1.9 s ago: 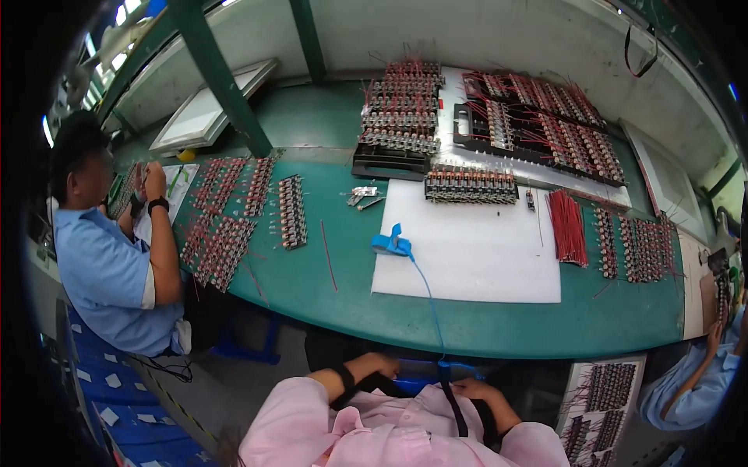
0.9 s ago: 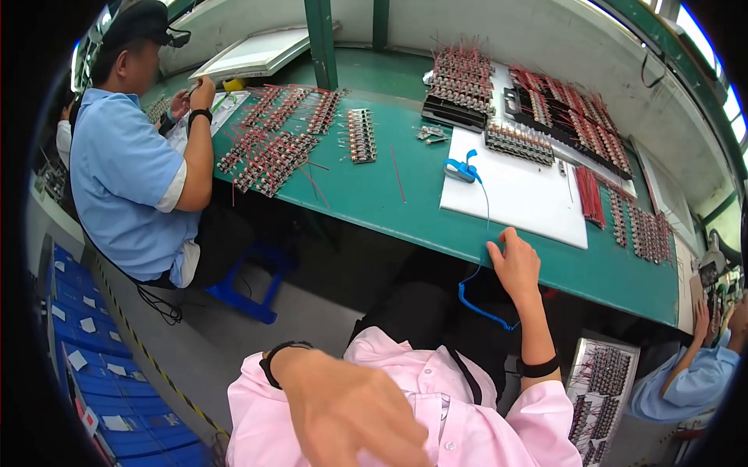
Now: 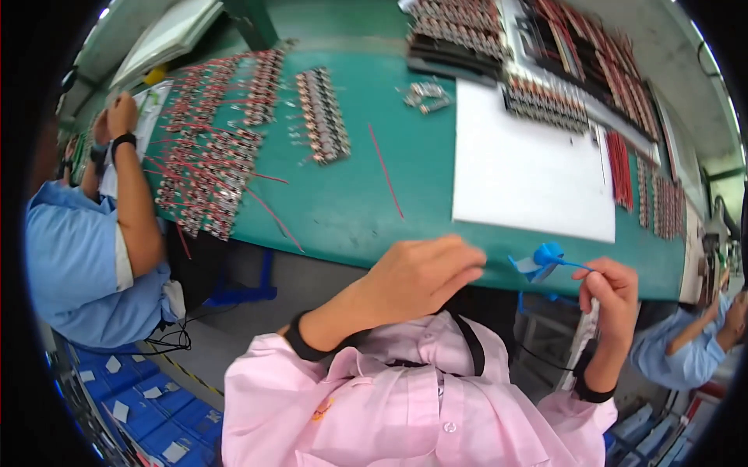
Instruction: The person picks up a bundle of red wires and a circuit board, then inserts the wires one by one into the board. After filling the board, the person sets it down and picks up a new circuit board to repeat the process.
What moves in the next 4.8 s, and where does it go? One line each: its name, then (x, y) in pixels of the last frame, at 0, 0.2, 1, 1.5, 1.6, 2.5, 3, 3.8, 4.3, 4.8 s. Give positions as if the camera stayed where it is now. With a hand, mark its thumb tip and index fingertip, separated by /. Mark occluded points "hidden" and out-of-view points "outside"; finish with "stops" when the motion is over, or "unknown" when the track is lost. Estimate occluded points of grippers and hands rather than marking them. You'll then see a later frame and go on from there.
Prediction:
single red wire: (386, 170) (386, 170) (386, 170) (386, 170) (386, 170) (386, 170) (386, 170) (386, 170) (386, 170) (379, 153)
left hand: (469, 275)/(478, 247) (435, 323)/(449, 317) (336, 359)/(332, 348) (515, 283)/(521, 254) (523, 279)/(530, 253) (587, 263)/(581, 254) (595, 306)/(598, 291) (574, 347)/(581, 337) (373, 191)/(352, 195) (351, 193)/(342, 191)
right hand: (592, 272)/(579, 275) (599, 295)/(586, 296) (575, 297)/(561, 292) (572, 295)/(564, 280) (563, 314)/(555, 300) (615, 284)/(640, 207) (637, 172)/(660, 147) (649, 221)/(645, 216) (589, 276)/(588, 281) (593, 282)/(596, 281)

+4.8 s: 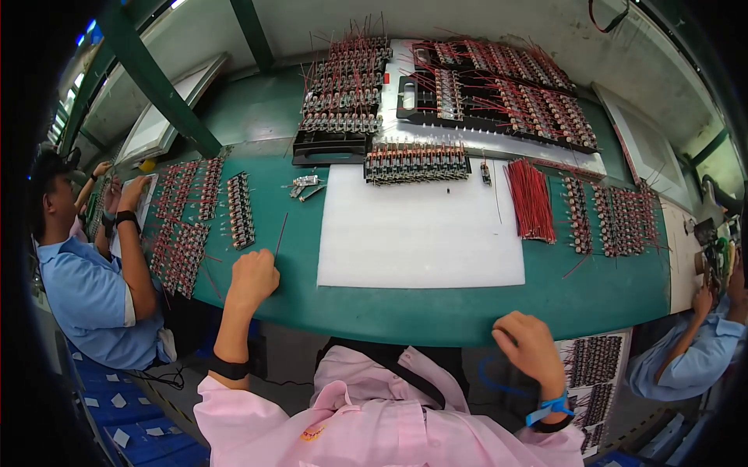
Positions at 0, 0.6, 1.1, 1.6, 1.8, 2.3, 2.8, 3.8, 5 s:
single red wire: (280, 236) (283, 232) (284, 228) (296, 224) (303, 223) (306, 221) (297, 222) (268, 223) (268, 223)
left hand: (270, 266)/(264, 265) (280, 273)/(277, 274) (280, 268)/(276, 269) (290, 260)/(285, 257) (293, 259)/(291, 254) (295, 256)/(294, 252) (288, 255)/(287, 247) (269, 233)/(257, 240) (242, 212)/(235, 204)
right hand: (503, 329)/(508, 328) (466, 196)/(472, 198) (479, 195)/(482, 199) unknown

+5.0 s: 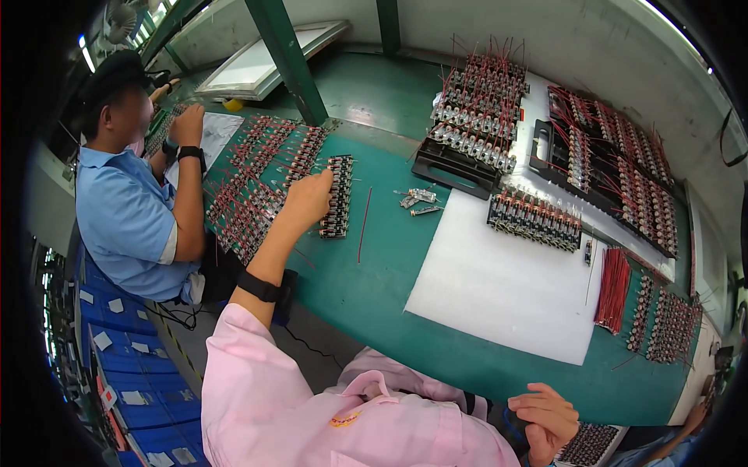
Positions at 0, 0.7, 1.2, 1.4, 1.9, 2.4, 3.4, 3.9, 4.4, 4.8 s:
long circuit board panel: (338, 196) (336, 197) (343, 199) (372, 221) (463, 283) (469, 285) stops
single red wire: (365, 224) (365, 224) (365, 224) (365, 224) (365, 224) (365, 224) (363, 219) (364, 205) (515, 312) (528, 331)
left hand: (331, 194)/(327, 184) (324, 199)/(320, 197) (330, 202)/(325, 200) (356, 224)/(349, 221) (448, 277)/(440, 275) (442, 251)/(444, 237) (351, 251)/(344, 246) (358, 262)/(354, 262) (460, 361)/(461, 353) (470, 352)/(462, 350)
right hand: (530, 430)/(524, 416) (501, 403)/(494, 391) (502, 401)/(497, 389) (501, 394)/(498, 385) (479, 375)/(484, 369) (476, 353)/(499, 335) (502, 361)/(523, 332) (515, 365)/(523, 352) (482, 347)/(484, 342) (493, 343)/(491, 344)

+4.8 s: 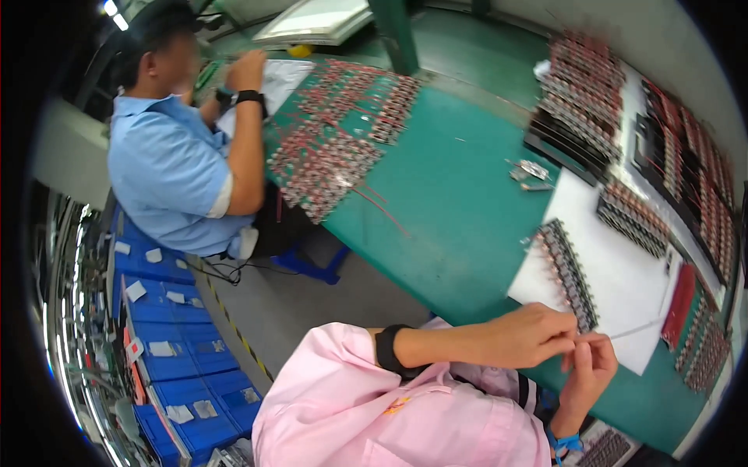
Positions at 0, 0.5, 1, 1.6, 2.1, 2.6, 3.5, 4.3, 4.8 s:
single red wire: (629, 333) (620, 319) (639, 322) (635, 308) (637, 306) (632, 306) (552, 354) stops
bundle of red wires: hidden hidden hidden hidden hidden hidden (678, 289) (696, 282) (504, 274)
left hand: (567, 347)/(557, 345) (553, 327)/(550, 329) (538, 334)/(542, 326) (538, 345)/(563, 319) (538, 342)/(565, 318) (538, 342)/(564, 318) (524, 328)/(555, 315) (499, 292)/(520, 282) (546, 246)/(563, 256)
right hand: (585, 339)/(580, 339) (569, 330)/(565, 328) (594, 328)/(593, 326) (593, 320)/(596, 320) (596, 321)/(599, 320) (594, 321)/(596, 319) (670, 310)/(676, 313) (691, 293)/(689, 299) (523, 315)/(516, 305)

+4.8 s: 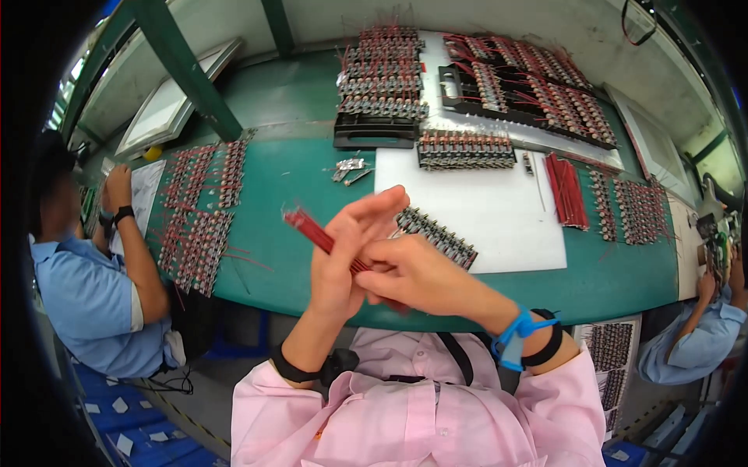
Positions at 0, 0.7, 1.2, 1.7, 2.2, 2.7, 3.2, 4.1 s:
bundle of red wires: (333, 248) (302, 225) (386, 222) (437, 254) (438, 263) (442, 283) (366, 308) (434, 303)
single red wire: hidden hidden hidden (494, 215) (490, 226) (513, 247) (513, 218) (501, 209)
left hand: (348, 207)/(379, 209) (305, 223)/(319, 250) (410, 220)/(442, 234) (444, 261)/(446, 261) (444, 273)/(439, 275) (429, 283)/(437, 270) (400, 289)/(370, 300) (408, 279)/(432, 257)
right hand: (373, 273)/(368, 269) (481, 266)/(476, 269) (435, 271)/(440, 271) (462, 258)/(461, 262) (457, 267)/(453, 265) (465, 277)/(466, 273) (480, 248)/(481, 247) (475, 244)/(477, 242)

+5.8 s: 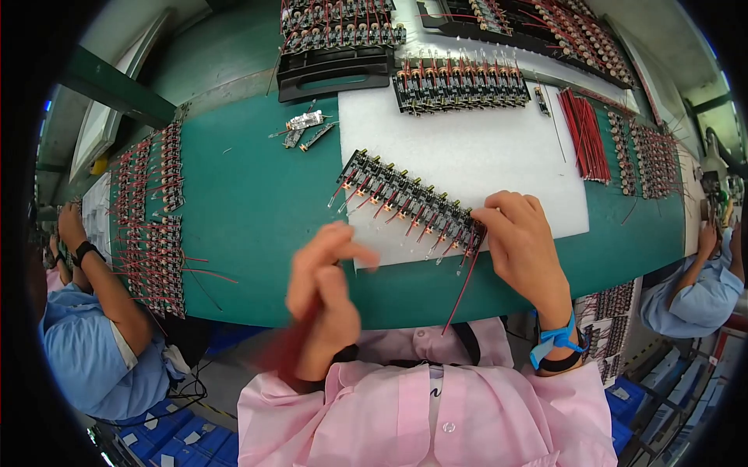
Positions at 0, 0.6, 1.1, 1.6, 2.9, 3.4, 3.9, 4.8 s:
bundle of red wires: (294, 335) (346, 184) (353, 177) (301, 192) (254, 297) (265, 279) (392, 213) (359, 190)
single red wire: hidden hidden (367, 118) (431, 133) (565, 217) (548, 183) (512, 126) (462, 117)
left hand: (356, 266)/(369, 240) (367, 172)/(419, 161) (388, 169)/(427, 148) (323, 177)/(357, 186) (295, 285)/(300, 297) (291, 263)/(297, 288) (423, 224)/(429, 224) (417, 215)/(420, 223)
right hand: (491, 225)/(484, 212) (417, 215)/(423, 210) (408, 205)/(419, 205) (438, 173)/(446, 183) (540, 249)/(538, 250) unknown

